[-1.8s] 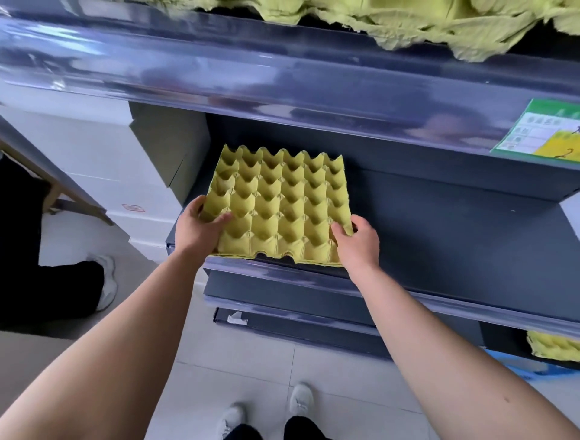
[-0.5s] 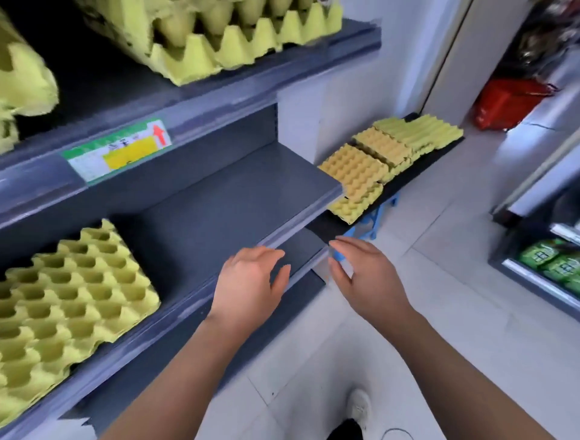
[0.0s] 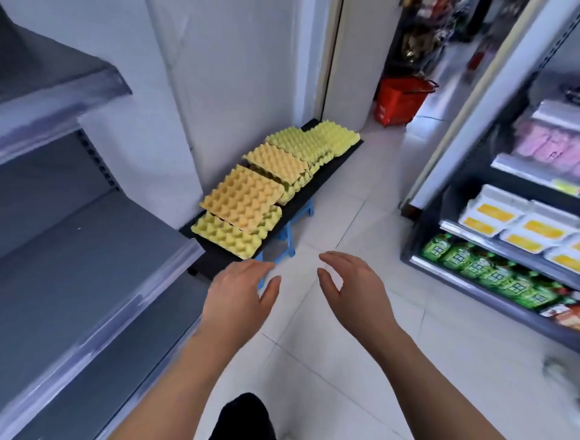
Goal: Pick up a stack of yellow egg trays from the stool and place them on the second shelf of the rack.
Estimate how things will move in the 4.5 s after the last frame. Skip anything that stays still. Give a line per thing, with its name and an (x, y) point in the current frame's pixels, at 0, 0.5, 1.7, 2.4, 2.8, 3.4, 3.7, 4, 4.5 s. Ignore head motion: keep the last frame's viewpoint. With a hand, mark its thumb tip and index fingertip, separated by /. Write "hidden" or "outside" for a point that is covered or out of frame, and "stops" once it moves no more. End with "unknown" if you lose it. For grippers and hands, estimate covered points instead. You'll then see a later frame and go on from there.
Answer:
greenish-yellow egg tray stack: (300, 145) (300, 145) (300, 145) (299, 143) (300, 140) (304, 110) (301, 96) (293, 99) (274, 152)
left hand: (278, 277)/(273, 271) (312, 157)/(307, 159) (308, 124)/(302, 125) (305, 147)/(289, 146) (307, 145)/(287, 145) (309, 112)/(291, 119) (310, 99)/(291, 108) (307, 104)/(291, 114) (301, 161)/(283, 177)
right hand: (321, 272)/(319, 258) (346, 161)/(344, 156) (332, 114)/(330, 116) (317, 142)/(317, 138) (317, 139)/(317, 136) (319, 104)/(317, 105) (313, 89)/(309, 89) (300, 85)/(293, 86) (273, 127)/(260, 126)

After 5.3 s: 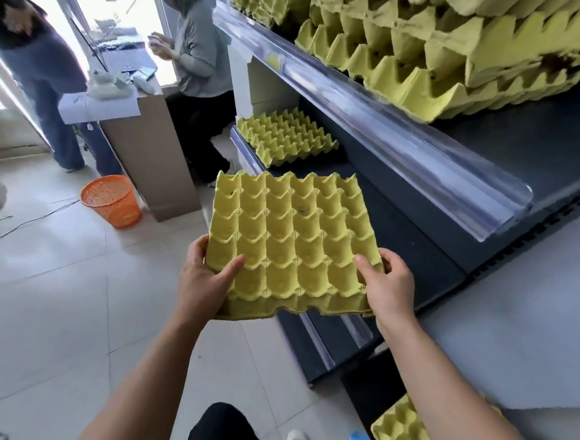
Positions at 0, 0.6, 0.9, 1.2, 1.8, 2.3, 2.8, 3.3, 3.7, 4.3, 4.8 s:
greenish-yellow egg tray stack: (292, 243) (229, 167) (239, 148) (256, 136) (273, 124) (279, 126) stops
left hand: (244, 257)/(217, 235) (185, 163)/(176, 148) (201, 140)/(199, 126) (222, 120)/(222, 114) (245, 105)/(251, 105) (255, 113)/(259, 108) (249, 111)/(258, 109) (247, 195)/(256, 197) (257, 339)/(275, 340) outside outside
right hand: (359, 254)/(372, 246) (268, 178)/(285, 181) (271, 159)/(288, 165) (282, 149)/(298, 156) (285, 136)/(300, 148) (286, 134)/(301, 146) (271, 132)/(285, 138) (243, 230)/(256, 240) (238, 433)/outside outside outside

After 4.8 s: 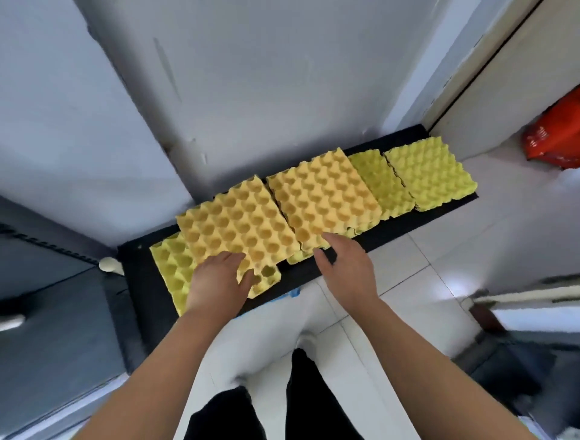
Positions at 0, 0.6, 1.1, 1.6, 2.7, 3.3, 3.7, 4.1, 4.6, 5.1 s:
orange-yellow egg tray: (237, 227) (238, 231) (235, 228) (300, 196) (311, 192) (250, 208) (85, 301) outside outside outside
orange-yellow egg tray: (324, 197) (324, 197) (324, 197) (324, 197) (342, 224) (317, 262) outside outside hidden hidden
left hand: (252, 264)/(243, 247) (226, 262)/(205, 253) (218, 254)/(193, 246) (289, 220)/(254, 215) (309, 214)/(279, 206) (257, 257)/(210, 254) outside unknown
right hand: (316, 249)/(321, 234) (281, 226)/(284, 215) (273, 219)/(281, 208) (342, 191)/(349, 180) (362, 183)/(368, 168) (333, 183)/(334, 146) (156, 327)/(161, 234) outside unknown

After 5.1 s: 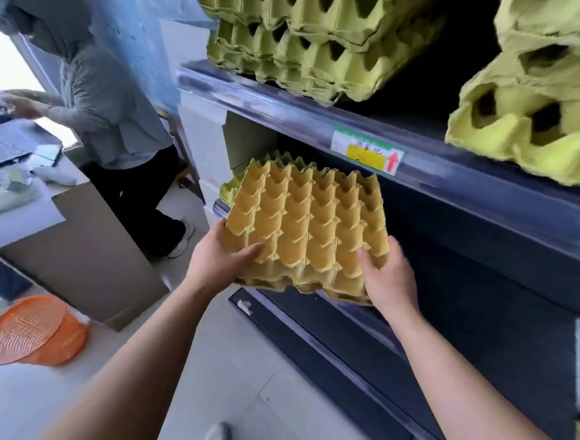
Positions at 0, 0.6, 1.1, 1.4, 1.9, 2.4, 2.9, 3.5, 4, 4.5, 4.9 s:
orange-yellow egg tray: (308, 225) (316, 207) (315, 210) (322, 214) (327, 203) (327, 203) hidden hidden hidden hidden hidden
orange-yellow egg tray: (304, 289) hidden hidden hidden (230, 192) (230, 192) hidden hidden hidden hidden hidden
left hand: (265, 241)/(241, 218) (247, 189)/(240, 168) (255, 180)/(250, 165) (254, 178)/(248, 165) (266, 223)/(280, 219) outside/(403, 425) outside outside outside outside outside
right hand: (361, 246)/(389, 231) (324, 202)/(354, 202) (318, 192)/(349, 194) (321, 193)/(349, 196) (314, 269)/(333, 267) outside outside unknown

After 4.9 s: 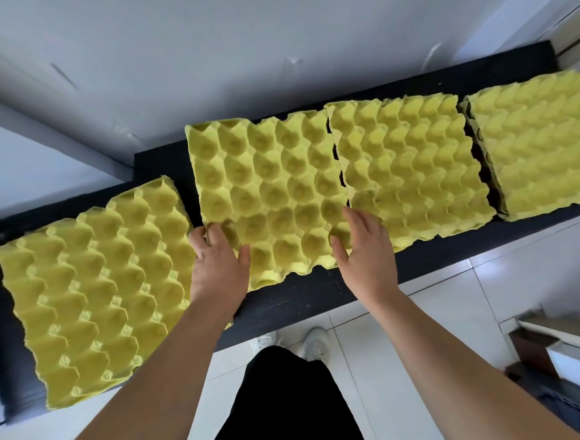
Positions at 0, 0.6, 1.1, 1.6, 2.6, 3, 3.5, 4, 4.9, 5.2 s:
yellow egg tray: (270, 195) (264, 198) (271, 199) (277, 203) hidden hidden (295, 280) (325, 339) (328, 333) (326, 307)
yellow egg tray: (410, 168) (410, 168) (410, 168) (397, 171) (273, 188) (269, 189) (271, 180) (272, 197) (279, 203) (265, 163)
left hand: (246, 244)/(220, 228) (233, 235)/(202, 200) (299, 237)/(269, 210) (365, 219)/(351, 206) (238, 249)/(177, 225) (228, 256)/(179, 228) (229, 254)/(165, 223) (211, 323)/(120, 280) (220, 317)/(143, 285) (204, 312)/(132, 280)
right hand: (335, 237)/(346, 212) (343, 215)/(351, 193) (400, 209)/(401, 190) (445, 207)/(460, 179) (337, 224)/(356, 196) (339, 223)/(356, 185) (355, 219)/(370, 176) (396, 248)/(423, 179) (418, 236)/(421, 190) (426, 192)/(431, 135)

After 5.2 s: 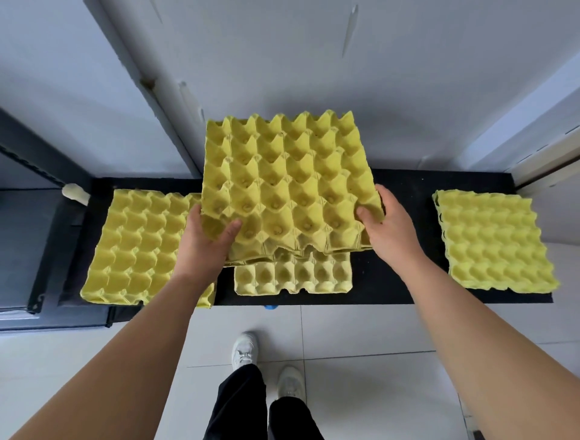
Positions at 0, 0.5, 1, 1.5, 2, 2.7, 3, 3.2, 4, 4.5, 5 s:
yellow egg tray: (295, 252) (179, 296) hidden hidden hidden hidden hidden hidden hidden hidden hidden
yellow egg tray: (288, 184) (196, 173) outside outside outside outside outside outside outside hidden hidden
bright yellow egg tray stack: (140, 247) (140, 247) (140, 247) (140, 247) (140, 247) (140, 247) (140, 247) (140, 247) (140, 247) (140, 247) (199, 246)
left hand: (239, 221)/(211, 203) (16, 252)/outside unknown
right hand: (358, 207)/(370, 185) (275, 187)/(295, 144) unknown

